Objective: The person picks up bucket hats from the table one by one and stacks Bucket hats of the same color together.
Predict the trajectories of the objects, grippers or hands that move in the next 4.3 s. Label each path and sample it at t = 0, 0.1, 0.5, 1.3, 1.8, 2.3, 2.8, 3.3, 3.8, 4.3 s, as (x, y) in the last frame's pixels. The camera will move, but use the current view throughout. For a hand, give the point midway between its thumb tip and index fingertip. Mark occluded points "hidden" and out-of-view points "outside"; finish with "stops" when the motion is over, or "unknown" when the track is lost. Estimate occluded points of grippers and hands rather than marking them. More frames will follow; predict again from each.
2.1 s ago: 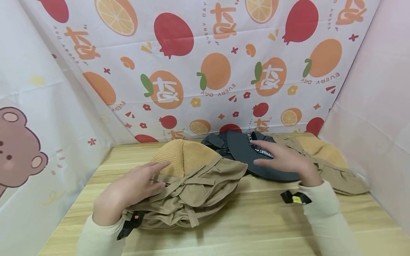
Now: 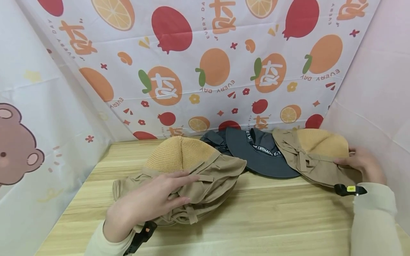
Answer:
khaki bucket hat with straw crown: hidden (315, 154) (312, 149) (303, 142) (298, 139) (284, 140) (257, 154) (235, 174) (224, 176) (219, 171)
left hand: (185, 190) (185, 190) (182, 189) (183, 189) (181, 184) (179, 182) (169, 169) (172, 173) (150, 182) (150, 173)

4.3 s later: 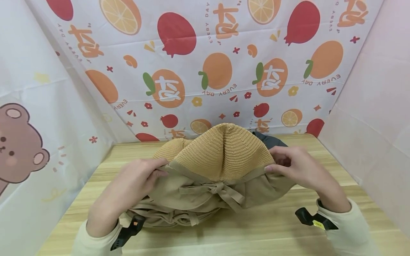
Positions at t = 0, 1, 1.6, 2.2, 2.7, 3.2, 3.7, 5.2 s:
khaki bucket hat with straw crown: (221, 172) (185, 161) (183, 171) (183, 173) stops
left hand: (152, 174) (121, 155) (123, 163) (123, 166) (155, 169) (167, 178) (164, 179) (157, 182)
right hand: (253, 166) (217, 142) (209, 151) (209, 155) (197, 161) (190, 170) stops

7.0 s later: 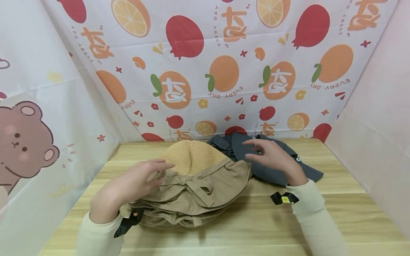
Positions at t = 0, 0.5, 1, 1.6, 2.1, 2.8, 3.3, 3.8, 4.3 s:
dark gray bucket hat with lettered band: (272, 164) (272, 164) (277, 154) (279, 154) (290, 159) (301, 160) stops
dark gray bucket hat with lettered band: (221, 144) (221, 144) (221, 144) (221, 144) (221, 144) (221, 144) (221, 144) (221, 144) (232, 145)
right hand: (234, 152) (252, 172) (274, 172) (259, 165) (275, 172) (263, 165) (230, 168) (235, 171) (239, 170)

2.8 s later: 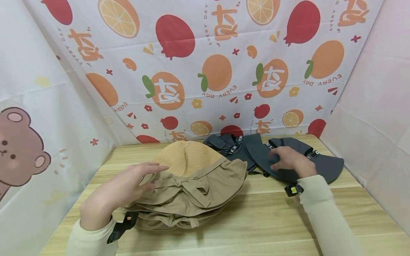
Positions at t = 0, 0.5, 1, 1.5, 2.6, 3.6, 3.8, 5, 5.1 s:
dark gray bucket hat with lettered band: (227, 146) (227, 146) (227, 146) (223, 145) (235, 143) (207, 140) (198, 145) (206, 157) (213, 156)
right hand: (259, 163) (226, 167) (232, 171) (235, 169) (241, 140) (228, 140) (225, 155) (232, 131) (238, 126)

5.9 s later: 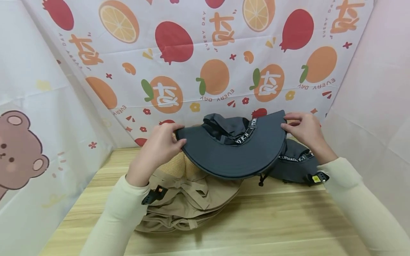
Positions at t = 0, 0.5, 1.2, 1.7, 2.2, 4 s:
dark gray bucket hat with lettered band: (232, 144) (258, 141) (286, 146) (290, 148) (293, 149) (287, 155)
left hand: (175, 134) (202, 126) (235, 122) (243, 123) (248, 128) (246, 138)
right hand: (273, 121) (300, 122) (324, 134) (324, 137) (326, 138) (319, 162)

